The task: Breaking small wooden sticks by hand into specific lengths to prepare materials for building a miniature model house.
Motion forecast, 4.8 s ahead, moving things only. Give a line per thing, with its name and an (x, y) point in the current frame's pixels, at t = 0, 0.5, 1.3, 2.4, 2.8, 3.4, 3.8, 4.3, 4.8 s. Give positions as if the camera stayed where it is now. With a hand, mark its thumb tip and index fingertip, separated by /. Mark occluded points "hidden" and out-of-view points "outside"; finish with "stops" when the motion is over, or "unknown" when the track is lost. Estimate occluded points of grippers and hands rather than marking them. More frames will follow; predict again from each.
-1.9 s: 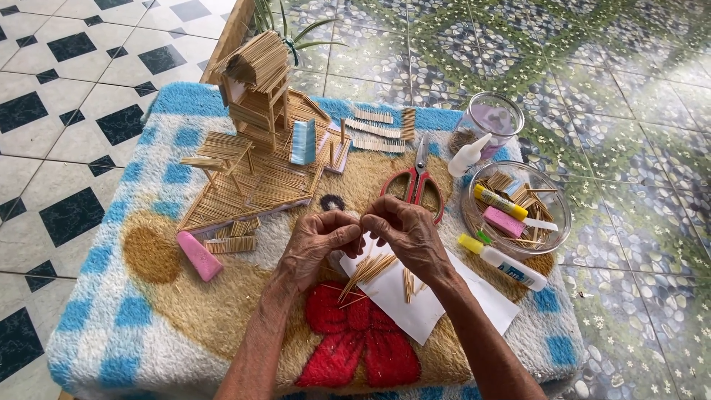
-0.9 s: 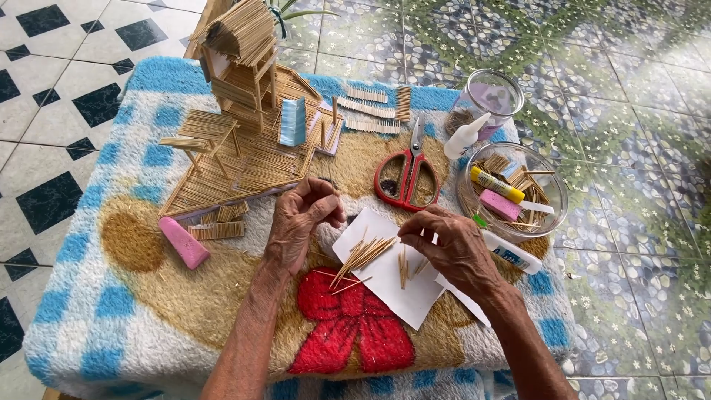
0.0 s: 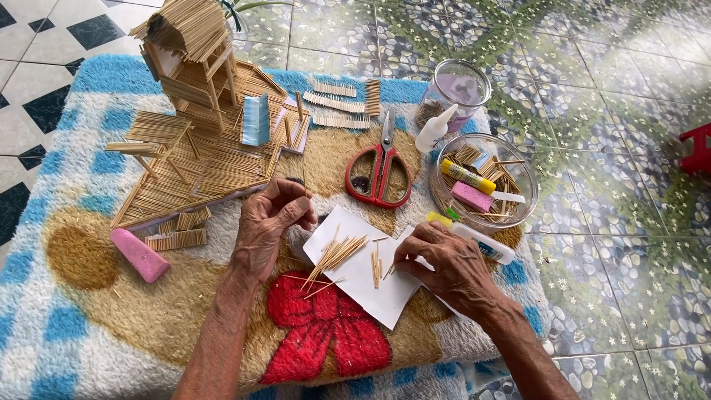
short wooden stick: (306, 189) (325, 196) (315, 190) (304, 191) (304, 191) (303, 191) (294, 190) (295, 191) (306, 192)
thin wooden stick piece: (380, 239) (380, 239) (380, 239) (314, 199) (300, 195) (294, 194) (296, 194) stops
left hand: (310, 200)/(308, 197) (324, 212)/(320, 212) (317, 202)/(313, 203) (306, 197)/(304, 197) (299, 195)/(298, 194) (298, 194)/(298, 192) (289, 190)/(287, 188) (292, 192)/(288, 191) (303, 194)/(305, 193)
right hand: (397, 259)/(401, 260) (415, 287)/(419, 277) (395, 230)/(397, 227) (325, 198)/(326, 200) (309, 200)/(317, 187) (304, 203)/(308, 182) (290, 202)/(292, 202) (293, 202)/(294, 207) (307, 201)/(307, 205)

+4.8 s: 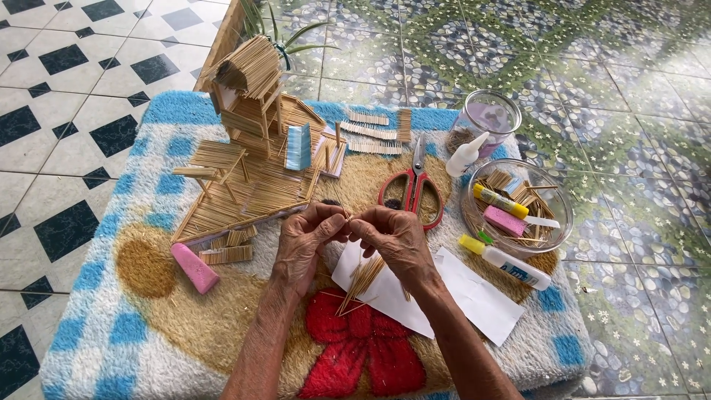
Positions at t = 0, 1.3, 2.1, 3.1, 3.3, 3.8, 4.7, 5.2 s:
short wooden stick: (345, 213) (358, 234) hidden hidden hidden hidden hidden hidden
left hand: (343, 215)/(345, 214) (340, 210)/(346, 213) (344, 215)/(350, 215) (348, 214)/(353, 217) (358, 219)/(358, 218) (373, 236)/(368, 233) (364, 229)/(370, 230) (365, 226)/(368, 231)
right hand: (349, 221)/(347, 225) (374, 235)/(379, 234) (438, 281)/(439, 279) (432, 266)/(442, 266) (426, 270)/(435, 269) (425, 261)/(433, 257) (441, 275)/(437, 274) (427, 279)/(435, 276)

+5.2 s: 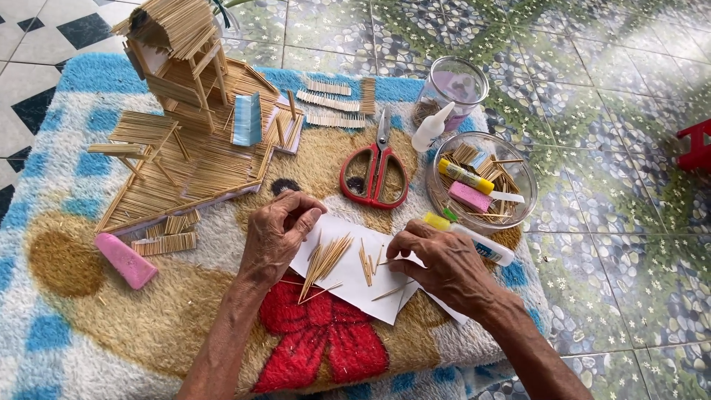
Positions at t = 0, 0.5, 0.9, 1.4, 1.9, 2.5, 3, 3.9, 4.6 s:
long wooden toothpick: (392, 292) (392, 292) (392, 292) (392, 292) (390, 277) (325, 205) (318, 203) (315, 204) (309, 199)
left hand: (319, 207)/(323, 212) (320, 209)/(322, 211) (339, 218)/(339, 205) (319, 201)/(321, 204) (316, 203)/(314, 201) (311, 203)/(313, 199) (315, 207)/(317, 203) (315, 207)/(315, 203) (309, 204)/(308, 203)
right hand: (387, 261)/(395, 257) (398, 249)/(407, 253) (350, 217)/(350, 211) (389, 265)/(390, 261) (403, 275)/(407, 270) (332, 190)/(332, 195) (302, 193)/(306, 174) (301, 187)/(306, 174) (294, 187)/(300, 172)

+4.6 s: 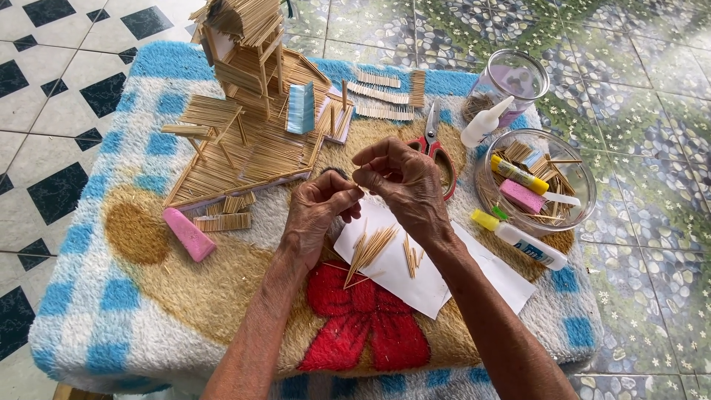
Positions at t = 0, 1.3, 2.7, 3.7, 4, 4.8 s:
long wooden toothpick: (361, 188) (370, 193) (353, 180) (344, 172) stops
left hand: (359, 193)/(358, 192) (370, 199)/(369, 198) (347, 175)/(347, 174) stops
right hand: (350, 174)/(356, 160) (369, 186)/(377, 180) (344, 190)/(360, 175) (341, 193)/(344, 160) (353, 195)/(359, 165) (387, 259)/(390, 260)

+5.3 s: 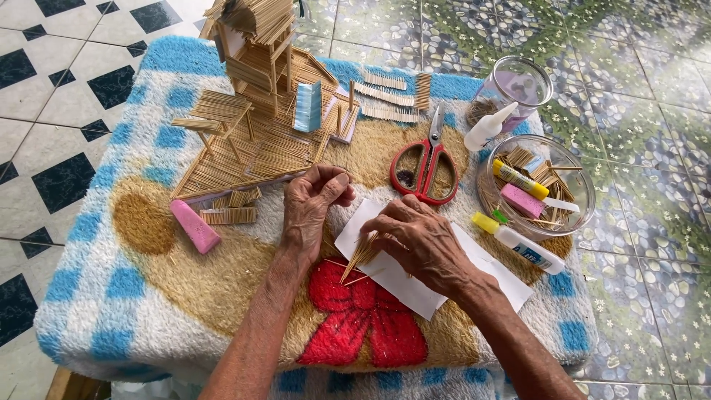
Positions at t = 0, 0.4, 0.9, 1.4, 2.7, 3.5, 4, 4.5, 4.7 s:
thin wooden toothpick: (340, 264) (348, 237) (359, 200) (370, 225) (354, 182) (353, 172) stops
right hand: (369, 241)/(370, 236) (335, 252)/(339, 250) (356, 206)/(358, 190) (375, 216)/(369, 203) (353, 185)/(354, 181) (344, 153)/(348, 152) (353, 148)/(356, 144) (352, 150)/(356, 147) (351, 153)/(355, 150)

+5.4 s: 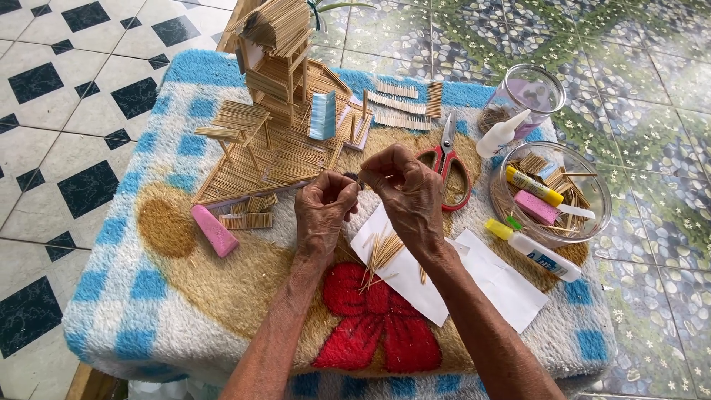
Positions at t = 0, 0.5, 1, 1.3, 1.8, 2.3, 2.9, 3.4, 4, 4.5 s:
thin wooden toothpick: (359, 181) (374, 188) (360, 186) (356, 187) (361, 189) (363, 189) (357, 185) (357, 184) (359, 183) (359, 178)
left hand: (357, 186)/(355, 189) (373, 188)/(372, 191) (357, 176)/(358, 179) (351, 175)/(350, 178) (358, 177)/(357, 179) stops
right hand: (355, 172)/(365, 166) (380, 168)/(385, 169) (357, 195)/(362, 197) (355, 194)/(355, 194) (358, 197)/(366, 187) (362, 196)/(367, 181) (344, 205)/(356, 160) (347, 202)/(351, 159) (356, 198)/(353, 162) (349, 205)/(360, 150)

